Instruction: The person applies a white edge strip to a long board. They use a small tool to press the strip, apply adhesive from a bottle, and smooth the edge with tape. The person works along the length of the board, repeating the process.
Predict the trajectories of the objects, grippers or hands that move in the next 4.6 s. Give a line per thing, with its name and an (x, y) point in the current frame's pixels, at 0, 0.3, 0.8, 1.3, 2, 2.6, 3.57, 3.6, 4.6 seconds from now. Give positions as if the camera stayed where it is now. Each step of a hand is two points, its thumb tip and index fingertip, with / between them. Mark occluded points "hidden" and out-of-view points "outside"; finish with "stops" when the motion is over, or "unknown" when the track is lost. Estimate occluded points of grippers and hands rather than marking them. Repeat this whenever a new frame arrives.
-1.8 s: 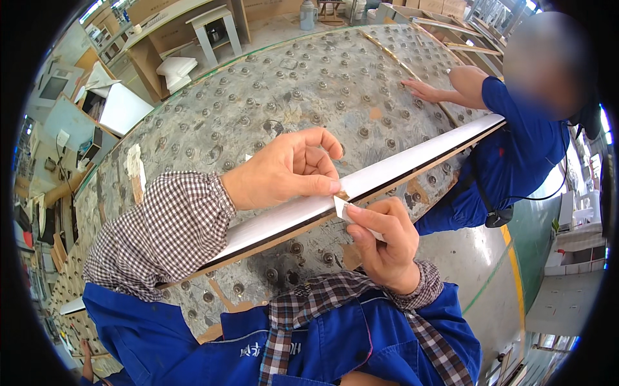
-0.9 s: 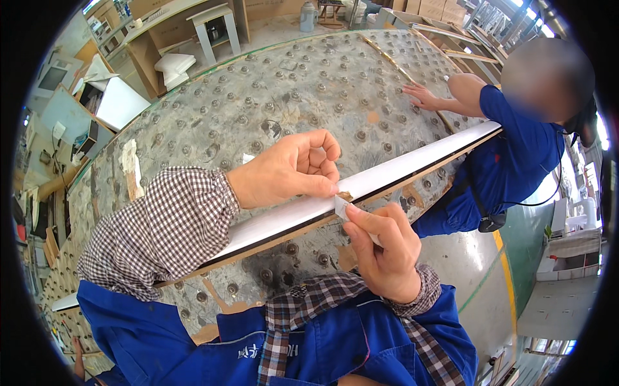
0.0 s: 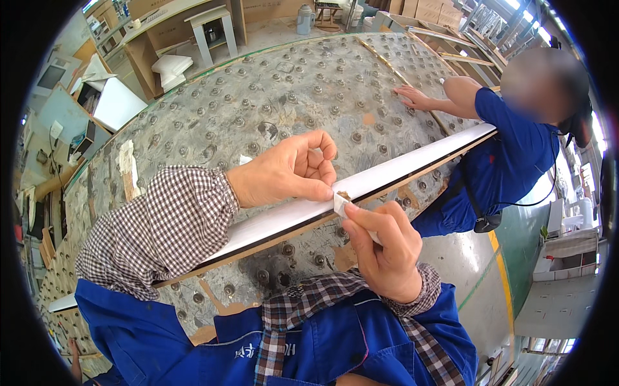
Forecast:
small white-handled knife: (352, 213) (351, 214) (350, 214) (380, 196) (378, 219) (375, 182) (386, 146) (385, 146) (390, 165)
left hand: (332, 197)/(329, 164) (328, 199)/(328, 159) (328, 202)/(329, 162) (338, 192)/(334, 164) (338, 192)/(338, 168) (331, 181)/(335, 169) (327, 209)/(326, 186) (324, 210)/(325, 189) (314, 219)/(313, 195)
right hand: (344, 225)/(350, 203) (343, 225)/(348, 204) (342, 225)/(349, 205) (375, 207)/(383, 191) (366, 217)/(370, 202) (372, 198)/(369, 191) (381, 152)/(373, 142) (381, 151)/(373, 142) (384, 174)/(381, 151)

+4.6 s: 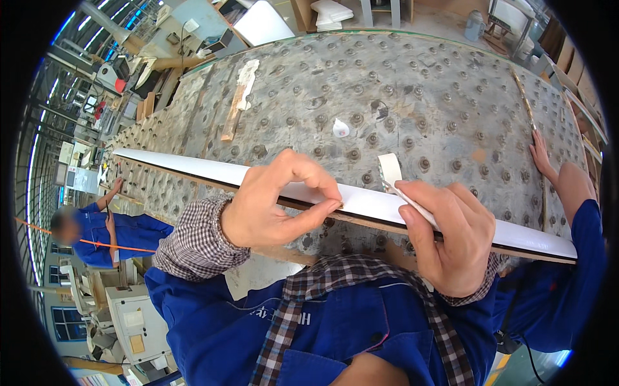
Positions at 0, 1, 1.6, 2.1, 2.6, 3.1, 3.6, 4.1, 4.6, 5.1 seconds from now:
left hand: (323, 205)/(317, 182) (338, 200)/(333, 179) (340, 200)/(340, 181) (334, 200)/(336, 173) (329, 221)/(318, 213) (335, 225)/(315, 220) (340, 227)/(325, 223) (326, 234)/(289, 228) (322, 212)/(308, 199) (319, 215)/(307, 219)

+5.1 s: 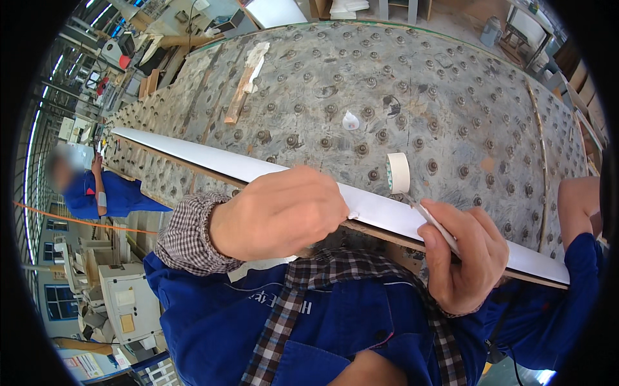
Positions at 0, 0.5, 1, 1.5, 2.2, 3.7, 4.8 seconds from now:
left hand: (328, 217)/(317, 224) (324, 238)/(312, 235) (325, 225)/(313, 230) (335, 235)/(304, 232) (343, 239)/(318, 236) (341, 234)/(316, 246) (345, 259)/(343, 250)
right hand: (430, 227)/(433, 205) (421, 229)/(429, 204) (423, 230)/(430, 205) (415, 236)/(427, 206) (410, 240)/(426, 205) (408, 242)/(424, 210) (403, 167)/(417, 146)

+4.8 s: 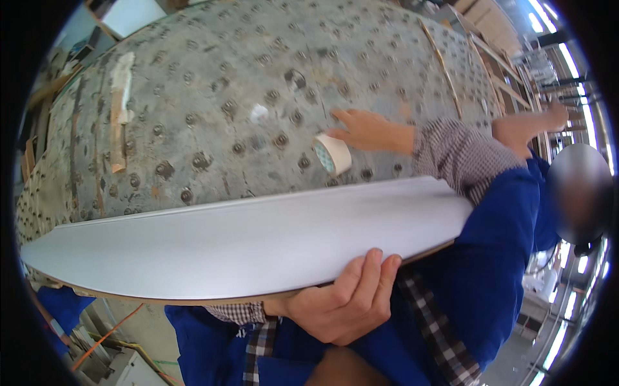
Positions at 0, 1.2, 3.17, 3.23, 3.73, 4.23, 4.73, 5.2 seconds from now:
roll of masking tape: (332, 154) (545, 295) (471, 193) (460, 187) (393, 162) (376, 163) (382, 162) (366, 160)
left hand: (384, 287)/(369, 276) (338, 258)/(286, 223) (357, 250)/(380, 242) (355, 252)/(376, 247) (346, 252)/(338, 263) (339, 274)/(335, 277) (365, 275)/(375, 282) (367, 288)/(372, 296)
right hand: (334, 142)/(338, 115) (507, 273)/(543, 246) (441, 141)/(438, 111) (426, 140)/(419, 112) (362, 143)/(349, 126) (353, 163)/(332, 143) (363, 133)/(362, 122) (359, 175)/(346, 171)

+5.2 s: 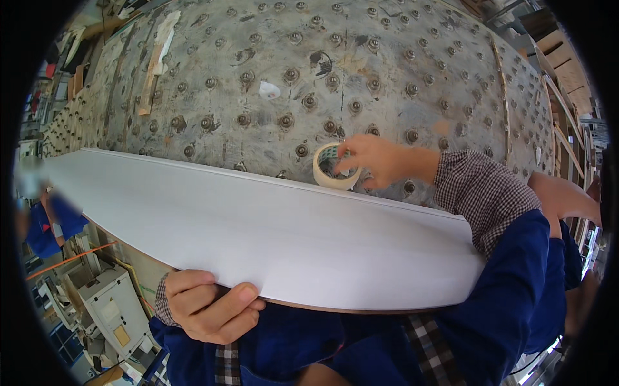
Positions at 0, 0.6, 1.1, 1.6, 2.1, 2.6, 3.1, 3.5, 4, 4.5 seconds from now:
small white-handled knife: hidden (349, 165) (342, 149) (332, 130) (336, 83) (573, 272) (305, 277) (283, 275) (299, 251) (297, 239)
roll of masking tape: (337, 166) (373, 141) stops
left hand: (261, 297)/(255, 307) (271, 288)/(261, 294) (275, 285)/(260, 293) (275, 290)/(243, 296) (256, 284)/(228, 283) (255, 256)/(250, 252) (266, 250)/(249, 231) (272, 248)/(268, 225) (278, 239)/(303, 201) (268, 229)/(294, 202)
right hand: (361, 181)/(346, 172) (363, 170)/(349, 165) (360, 167)/(354, 166) (333, 139)/(325, 127) (344, 78)/(339, 69) (584, 287)/(589, 178) (324, 276)/(310, 284) (310, 276)/(287, 277) (302, 246)/(298, 229) (293, 237)/(296, 218)

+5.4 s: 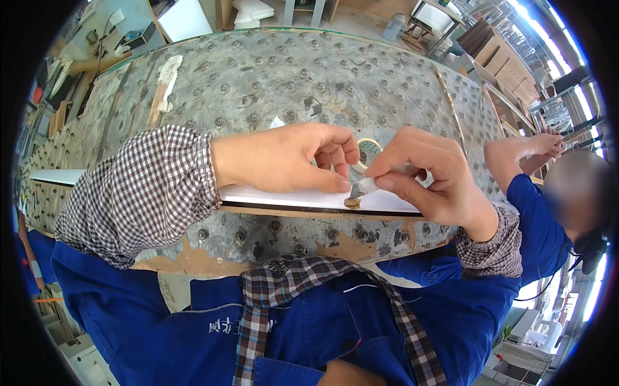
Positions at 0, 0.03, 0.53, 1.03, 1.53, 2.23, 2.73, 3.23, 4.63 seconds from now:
small white-handled knife: (379, 180) (381, 180) (429, 176) (415, 199) (370, 232) (370, 227) (362, 236) stops
left hand: (344, 194)/(351, 171) (346, 193)/(353, 170) (356, 194)/(357, 175) (355, 197)/(361, 178) (352, 198)/(362, 185) (354, 191)/(376, 190) (352, 193)/(373, 189) (353, 184)/(376, 166) (344, 196)/(338, 195)
right hand: (383, 182)/(379, 174) (386, 179)/(382, 168) (422, 177)/(426, 163) (407, 199)/(418, 181) (357, 228)/(382, 215) (357, 220)/(379, 211) (352, 228)/(374, 218) (353, 227)/(375, 220) (347, 227)/(372, 221)

